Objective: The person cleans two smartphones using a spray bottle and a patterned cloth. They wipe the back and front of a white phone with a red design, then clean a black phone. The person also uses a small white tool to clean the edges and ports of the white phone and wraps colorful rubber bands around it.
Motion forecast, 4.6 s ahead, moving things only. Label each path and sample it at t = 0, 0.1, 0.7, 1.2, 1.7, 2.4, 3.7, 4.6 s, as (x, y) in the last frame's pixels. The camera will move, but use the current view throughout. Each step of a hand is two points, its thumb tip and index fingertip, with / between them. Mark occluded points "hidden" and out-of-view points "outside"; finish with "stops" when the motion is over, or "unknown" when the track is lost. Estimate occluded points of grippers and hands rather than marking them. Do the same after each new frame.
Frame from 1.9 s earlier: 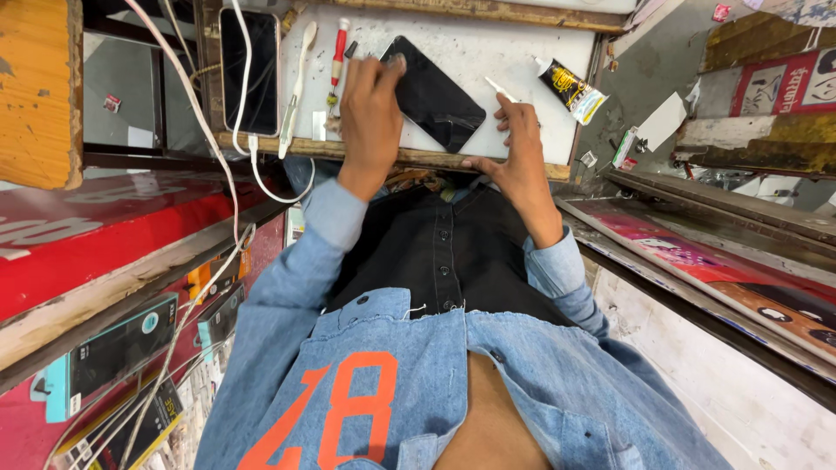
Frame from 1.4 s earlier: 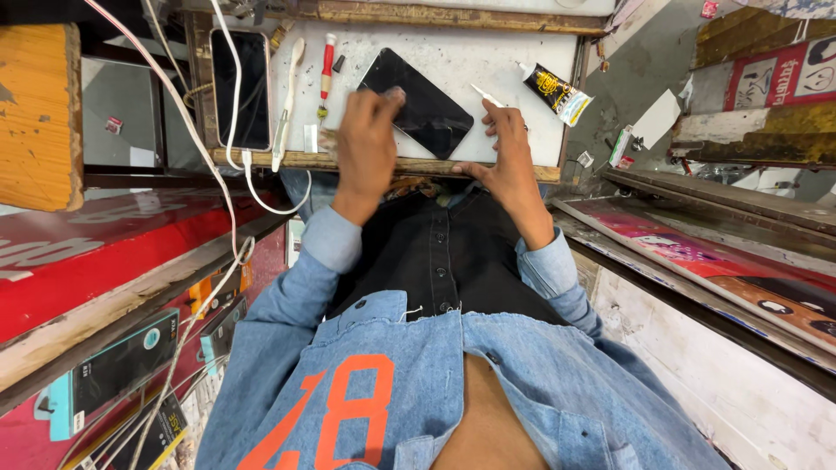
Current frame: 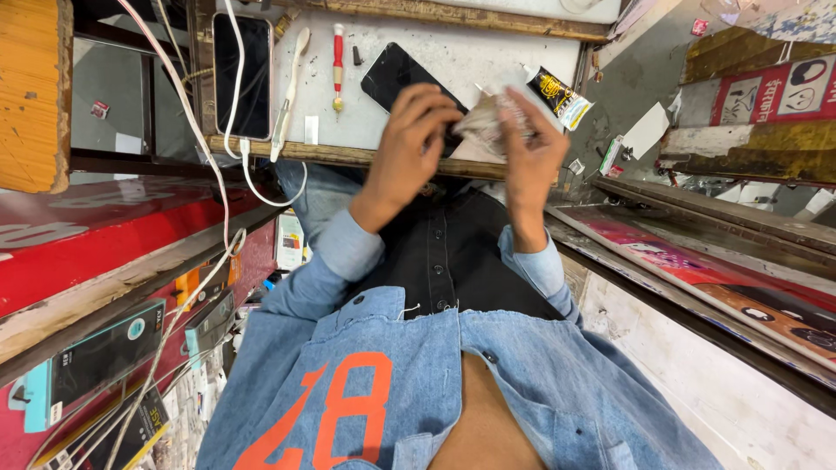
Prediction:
white smartphone with red design: (408, 89) (408, 89) (410, 114) (415, 130) (397, 137) (410, 138) (417, 136) (417, 134)
patterned cloth: (491, 124) (526, 105) (467, 75) stops
left hand: (439, 137)/(459, 111) (418, 134)/(456, 99) (434, 128)/(458, 109) (389, 140)/(388, 105) (318, 121)/(312, 118) (397, 145)/(408, 128) (409, 157)/(417, 142) (410, 155)/(417, 140)
right hand: (500, 111)/(506, 89) (534, 101)/(545, 75) (496, 77)/(494, 43) (439, 136)/(435, 124) (420, 147)/(415, 132) (420, 142)/(415, 128) (421, 138)/(415, 124) (416, 136)/(416, 123)

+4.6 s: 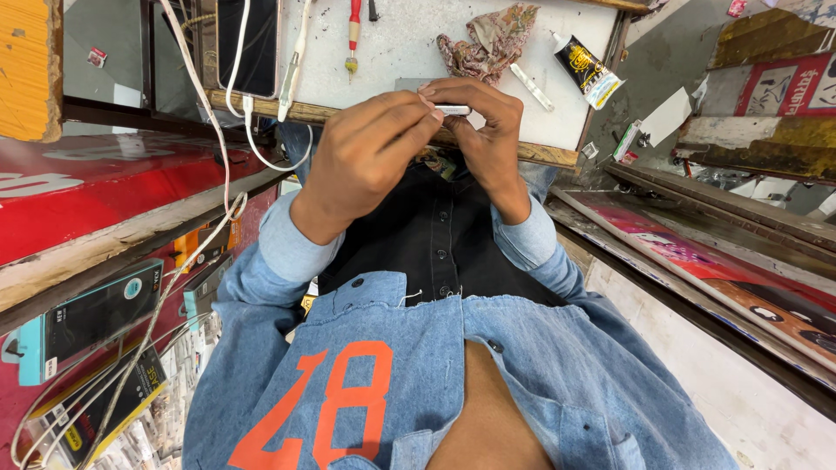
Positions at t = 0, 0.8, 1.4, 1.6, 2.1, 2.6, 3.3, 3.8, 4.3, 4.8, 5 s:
white smartphone with red design: (439, 103) (440, 104) (438, 103) (434, 99) (434, 100) (494, 127) (553, 115) (532, 108) (533, 108) (543, 113) (540, 112)
patterned cloth: (486, 44) (486, 44) (486, 44) (486, 44) (486, 44) (486, 44) (505, 37) stops
small metal razor blade: hidden hidden hidden (440, 121) (337, 54) stops
thin flat metal pry tool: (532, 86) (532, 86) (532, 86) (532, 86) (532, 86) (532, 86) (489, 107) (455, 124) (491, 150) (474, 122) (465, 107)
left hand: (423, 129)/(432, 112) (424, 119)/(427, 106) (431, 136)/(435, 118) (434, 141)/(434, 126) (331, 55)/(328, 45) (494, 65)/(500, 55) (513, 20)/(517, 15) (494, 120)/(489, 109) (488, 132)/(503, 118) (505, 122)/(501, 116) (501, 117)/(494, 111)
right hand: (429, 108)/(430, 93) (432, 113)/(429, 97) (433, 113)/(428, 96) (433, 109)/(430, 92) (434, 114)/(429, 98) (489, 134)/(488, 128) (535, 120)/(540, 112) (503, 115)/(514, 98) (501, 113)/(511, 98) (510, 113)/(521, 102) (510, 114)/(520, 104)

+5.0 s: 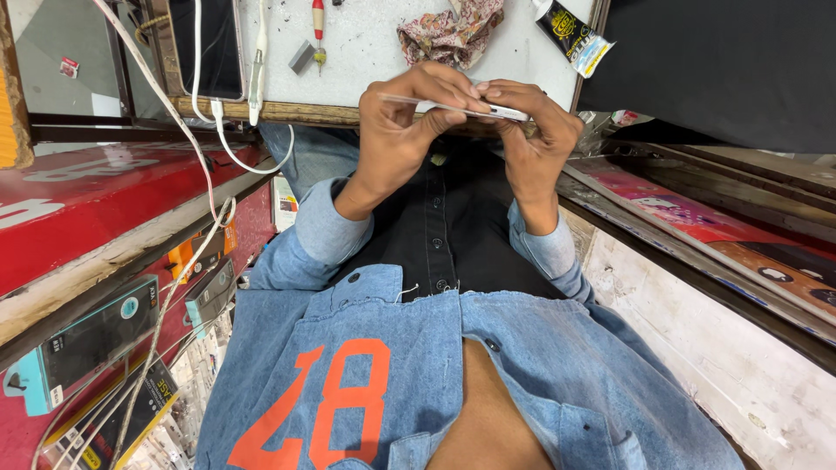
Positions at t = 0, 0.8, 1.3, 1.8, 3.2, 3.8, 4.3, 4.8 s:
white smartphone with red design: (494, 111) (482, 111) (488, 113) (454, 106) (376, 47) stops
thin flat metal pry tool: (428, 104) (474, 151) (430, 119) (350, 47) (372, 37) stops
white toothbrush: (259, 55) (259, 55) (259, 55) (259, 55) (334, 63) (353, 98) (353, 99) (413, 65)
clear spray bottle: hidden hidden hidden hidden outside (394, 79) (431, 57) hidden
left hand: (466, 112)/(459, 106) (463, 137)/(465, 127) (464, 118)/(454, 117) (381, 61)/(380, 59) (337, 73)/(350, 55) (352, 96)/(381, 77) (353, 103)/(376, 83) (450, 102)/(394, 58)
right hand: (480, 105)/(489, 93) (473, 109)/(477, 95) (472, 108)/(480, 96) (468, 113)/(477, 103) outside (383, 95)/(384, 22) (413, 69)/(454, 1) unknown

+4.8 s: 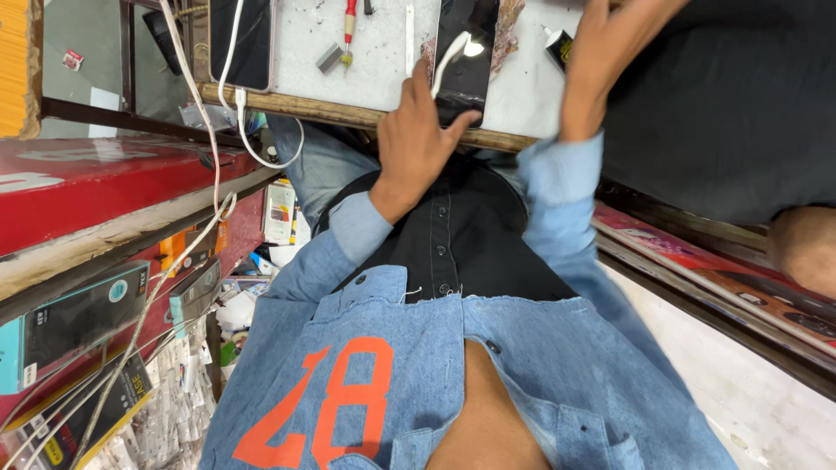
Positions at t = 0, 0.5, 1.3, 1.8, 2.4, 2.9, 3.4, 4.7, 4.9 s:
white smartphone with red design: (464, 63) (457, 78) (452, 70) (450, 63) (456, 48) (458, 41) (456, 51) stops
white toothbrush: (440, 72) (406, 75) (438, 89) (442, 88) (446, 68) (458, 62) (441, 57) (442, 64) (424, 52)
left hand: (468, 111)/(420, 64) (417, 94)/(415, 70) (419, 132)/(434, 81) (417, 130)/(435, 80) (412, 124)/(439, 61) (417, 120)/(444, 57) (399, 106)/(421, 36) (394, 116)/(408, 56) (393, 118)/(409, 56)

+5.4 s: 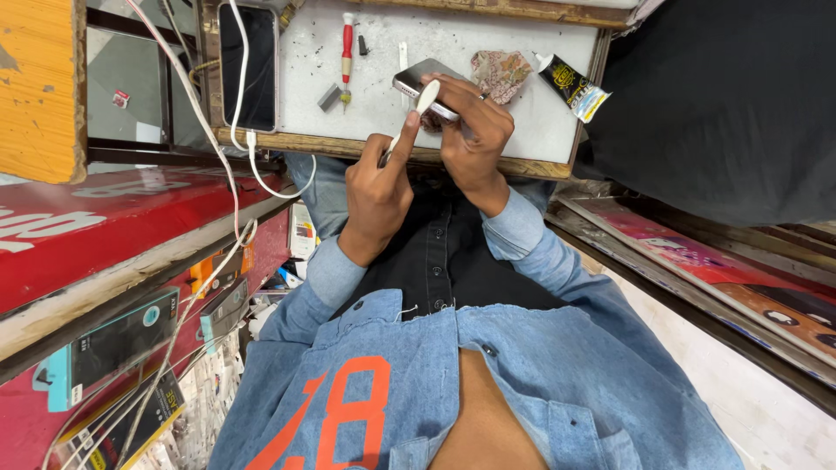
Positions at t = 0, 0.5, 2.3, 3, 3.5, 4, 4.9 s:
white smartphone with red design: (431, 89) (434, 93) (446, 84) (405, 150) (466, 97) (476, 99) (475, 98)
white toothbrush: (410, 124) (359, 93) (220, 140) stops
pink box of rubber bands: hidden hidden hidden hidden (388, 51) (372, 72) (369, 74)
left hand: (398, 155)/(415, 110) (367, 144)/(378, 90) unknown
right hand: (448, 105)/(433, 81) (454, 104)/(440, 76) (451, 121)/(460, 89) (406, 153)/(412, 121) (472, 131)/(487, 107) (486, 127)/(497, 105) (486, 126)/(499, 101)

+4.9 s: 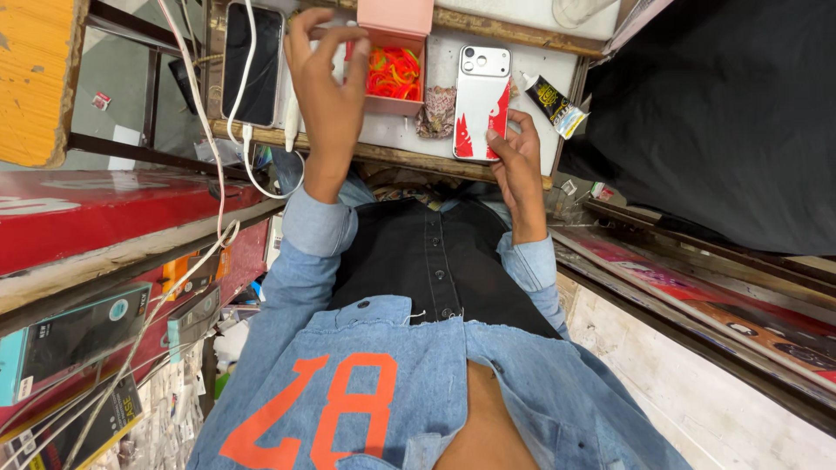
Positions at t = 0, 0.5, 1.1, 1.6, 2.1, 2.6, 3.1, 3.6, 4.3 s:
white smartphone with red design: (482, 103) (485, 102) (488, 99) (485, 109) (502, 129) (459, 121) (466, 128) (484, 129) (494, 111)
red rubber band: hidden hidden hidden hidden (374, 55) (429, 97) (435, 110) (390, 108) (433, 131)
left hand: (373, 47)/(362, 25) (383, 53)/(376, 48) (375, 59)/(378, 49) (366, 65)/(365, 59) (372, 53)/(365, 57) (419, 94)/(418, 93) (423, 106)/(421, 108) (310, 71)/(335, 80) (445, 160)/(437, 99)
right hand: (492, 130)/(503, 108) (491, 130)/(502, 109) (487, 134)/(499, 108) (485, 146)/(495, 102) (500, 133)/(499, 106) (467, 115)/(446, 97) (475, 122)/(455, 101) (491, 127)/(481, 101) (503, 104)/(511, 71)

